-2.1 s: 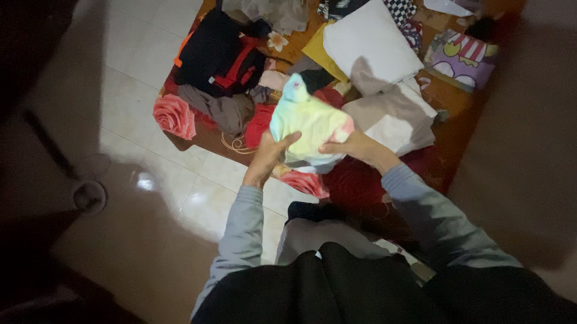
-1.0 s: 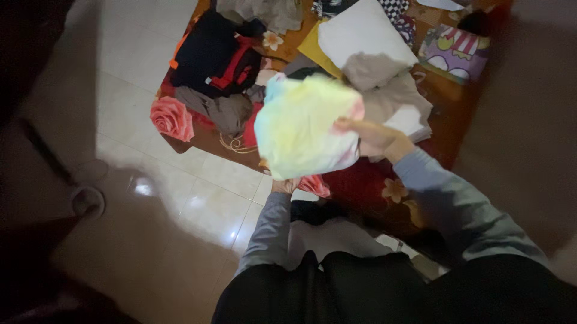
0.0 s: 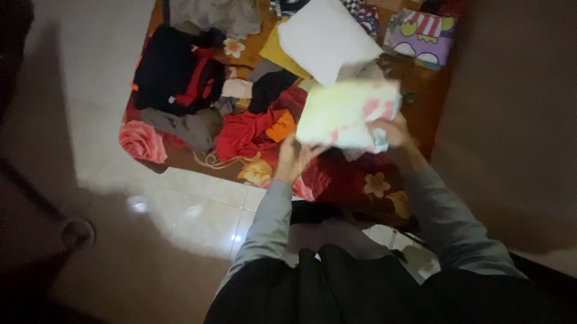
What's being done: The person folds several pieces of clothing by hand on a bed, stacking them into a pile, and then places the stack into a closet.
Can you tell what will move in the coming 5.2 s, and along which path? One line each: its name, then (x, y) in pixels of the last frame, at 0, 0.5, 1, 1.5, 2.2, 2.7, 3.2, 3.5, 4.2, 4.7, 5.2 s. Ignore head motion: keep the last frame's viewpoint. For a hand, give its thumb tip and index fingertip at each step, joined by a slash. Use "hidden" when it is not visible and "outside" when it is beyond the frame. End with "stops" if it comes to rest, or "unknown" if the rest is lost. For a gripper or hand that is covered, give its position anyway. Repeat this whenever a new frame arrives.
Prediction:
red garment: (245, 133) (245, 133) (245, 133) (245, 133) (197, 188) (186, 204) (201, 191) (195, 211) (204, 199) (189, 203) (203, 195)
left hand: (299, 129)/(312, 125) (271, 151)/(280, 146) (240, 185)/(249, 175) (199, 226)/(204, 216) (200, 191)/(186, 179) (170, 189)/(175, 186) (209, 202)/(217, 194) (187, 203)/(201, 189) (188, 215)/(196, 194) (152, 221)/(163, 203) (166, 203)/(156, 189)
right hand: (366, 123)/(365, 117) (340, 160)/(338, 157) (284, 157)/(280, 158) (257, 161)/(247, 155) (182, 161)/(179, 155) (195, 165)/(196, 158) (197, 153)/(190, 140) (243, 146)/(248, 134) (255, 185)/(247, 185) (254, 145)/(239, 164) (262, 153)/(256, 148)

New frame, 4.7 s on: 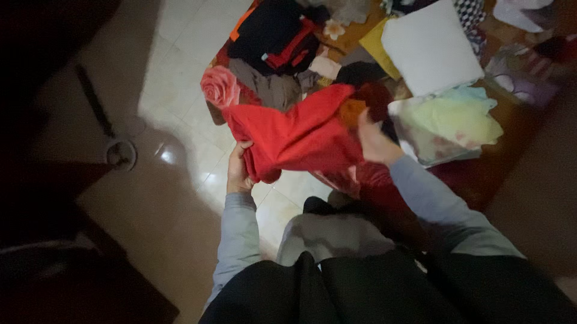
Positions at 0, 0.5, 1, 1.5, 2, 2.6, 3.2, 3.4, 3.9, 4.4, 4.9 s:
red garment: (298, 137) (312, 135) (326, 127) (342, 126) (382, 128) (358, 138) (341, 145) (355, 148) (416, 149) (479, 137) (509, 116)
left hand: (249, 141)/(260, 130) (267, 130)/(257, 114) (246, 122)/(243, 115) (272, 133)/(269, 122) (319, 169)/(318, 161) (338, 146)/(340, 132) (325, 146)/(325, 131) (317, 145)/(319, 133) (363, 131)/(367, 121) (416, 106)/(424, 87) (397, 125)/(398, 112)
right hand: (362, 111)/(337, 123) (369, 121)/(363, 115) (407, 104)/(406, 95) (418, 117)/(419, 100) (438, 98)/(441, 90) (356, 129)/(346, 122) (356, 148)/(348, 124) (377, 154)/(366, 137) (392, 158)/(383, 150) (467, 135)/(465, 123) (432, 148)/(431, 143)

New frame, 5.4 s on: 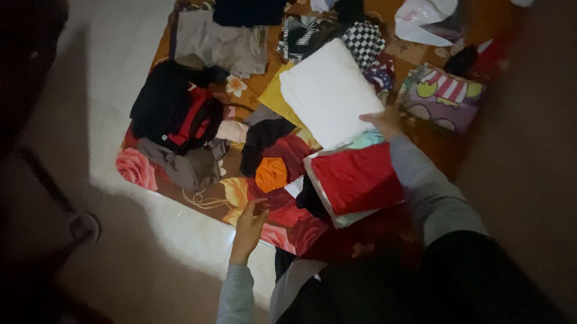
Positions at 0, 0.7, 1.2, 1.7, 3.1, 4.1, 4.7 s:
folded white towel: (331, 93) (337, 136) (319, 161) (299, 179) (358, 155) (363, 172) (363, 172)
black and white checkered cloth: (363, 41) (363, 41) (363, 41) (363, 41) (363, 41) (350, 51) (298, 159)
cream cloth with blue-green spots: hidden (377, 88) (377, 88) (377, 88) (377, 88) (377, 88) (341, 71)
left hand: (267, 212)/(265, 200) (296, 187)/(295, 179) (297, 176)/(303, 176) (275, 191)/(287, 180) (354, 197)/(352, 160) (349, 207)/(348, 170) (293, 158)/(289, 156)
right hand: (360, 116)/(368, 101) (385, 161)/(378, 148) (344, 179)/(331, 169) (347, 193)/(337, 190) (383, 148)/(377, 150) (353, 65)/(354, 64) (334, 117)/(341, 103)

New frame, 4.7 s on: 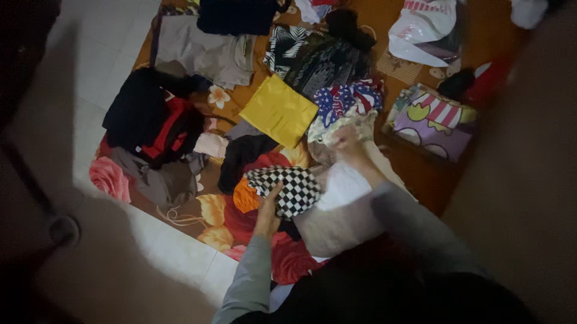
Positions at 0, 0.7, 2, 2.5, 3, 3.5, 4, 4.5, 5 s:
black and white checkered cloth: (286, 188) (267, 208) (180, 294) (162, 286) outside (302, 321) (335, 274) (316, 310) (316, 310)
cream cloth with blue-green spots: (335, 135) (364, 110) outside outside outside outside (308, 263) (296, 300) (296, 300)
left hand: (281, 185)/(278, 179) (268, 204)/(258, 192) (237, 243)/(241, 231) (230, 240)/(224, 217) (229, 242)/(243, 231) (238, 236)/(239, 218) (237, 256)/(240, 249) (254, 251)/(260, 242) (293, 282)/(302, 273)
right hand: (328, 144)/(336, 129) (382, 111)/(394, 89) (240, 268)/(237, 238) (225, 281)/(231, 248) (244, 278)/(246, 254) (316, 238)/(330, 218) (328, 223)/(343, 215) (331, 256)/(335, 250) outside

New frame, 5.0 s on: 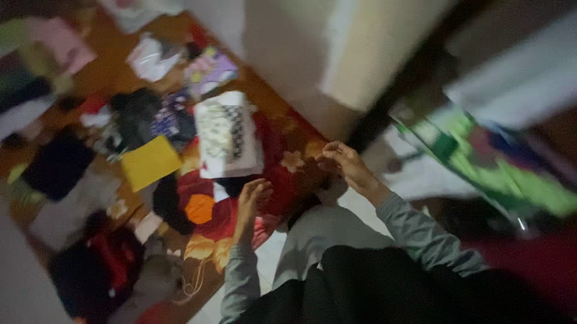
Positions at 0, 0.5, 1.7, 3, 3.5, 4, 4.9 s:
folded brown floral cloth: hidden hidden outside (296, 76) (258, 111) (241, 108) (225, 113)
left hand: (261, 188)/(264, 182) (309, 134)/(313, 127) (400, 7)/(399, 18) (286, 99)/(298, 92) (245, 127)/(224, 107) (209, 132)/(208, 130) (180, 180)/(184, 177)
right hand: (327, 152)/(325, 152) (407, 83)/(404, 82) outside/(449, 0) (320, 107)/(320, 96) (285, 111)/(296, 77) (252, 106)/(252, 107) (231, 94)/(251, 60)

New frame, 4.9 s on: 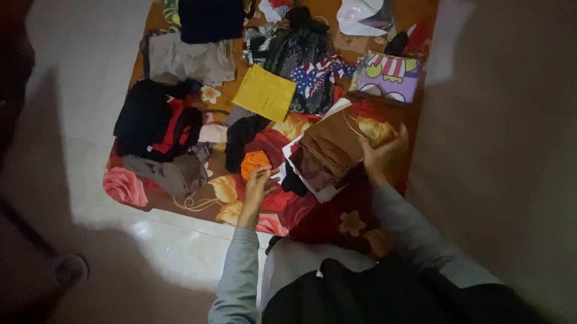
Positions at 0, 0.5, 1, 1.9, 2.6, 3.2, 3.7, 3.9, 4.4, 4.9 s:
left hand: (266, 171)/(269, 168) (267, 169)/(270, 166) (292, 132)/(294, 129) outside outside outside outside outside outside outside
right hand: (361, 136)/(405, 124) (318, 155)/(328, 132) (315, 131)/(323, 109) outside outside outside outside outside outside outside

